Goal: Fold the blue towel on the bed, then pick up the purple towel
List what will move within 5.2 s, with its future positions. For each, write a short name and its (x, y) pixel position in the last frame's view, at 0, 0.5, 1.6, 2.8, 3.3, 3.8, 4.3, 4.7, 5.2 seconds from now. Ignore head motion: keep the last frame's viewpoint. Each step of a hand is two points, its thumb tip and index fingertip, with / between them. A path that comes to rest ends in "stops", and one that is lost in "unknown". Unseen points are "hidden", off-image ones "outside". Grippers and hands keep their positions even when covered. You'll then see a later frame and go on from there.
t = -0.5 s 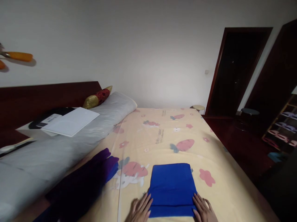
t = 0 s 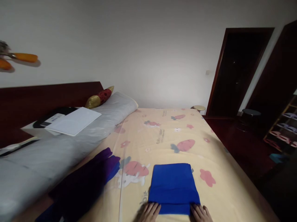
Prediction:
left hand: (152, 215)/(161, 206) (157, 212)/(165, 200) (145, 205)/(150, 194) (153, 206)/(162, 197) (165, 205)/(170, 197) (168, 203)/(170, 194) (150, 203)/(152, 193) (154, 206)/(163, 195) (169, 204)/(173, 193)
right hand: (195, 214)/(191, 207) (187, 208)/(183, 200) (194, 207)/(192, 193) (191, 206)/(187, 201) (176, 207)/(173, 198) (176, 201)/(174, 192) (194, 200)/(191, 191) (185, 203)/(183, 197) (176, 205)/(172, 194)

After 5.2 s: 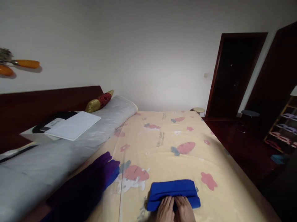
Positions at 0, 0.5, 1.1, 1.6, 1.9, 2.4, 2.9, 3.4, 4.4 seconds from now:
left hand: (170, 210)/(174, 198) (161, 207)/(165, 195) (154, 206)/(157, 195) (152, 206)/(153, 193) (162, 206)/(164, 193) (148, 201)/(149, 189) (153, 209)/(162, 196) (163, 203)/(167, 192) (166, 204)/(170, 191)
right hand: (177, 211)/(173, 199) (184, 203)/(182, 194) (186, 203)/(185, 194) (192, 202)/(190, 192) (178, 202)/(176, 192) (195, 199)/(192, 191) (192, 206)/(188, 198) (182, 203)/(179, 194) (182, 207)/(179, 191)

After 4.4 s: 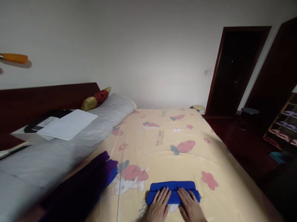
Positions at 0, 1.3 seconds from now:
left hand: (166, 206)/(170, 192) (156, 203)/(162, 188)
right hand: (183, 207)/(179, 192) (186, 201)/(183, 188)

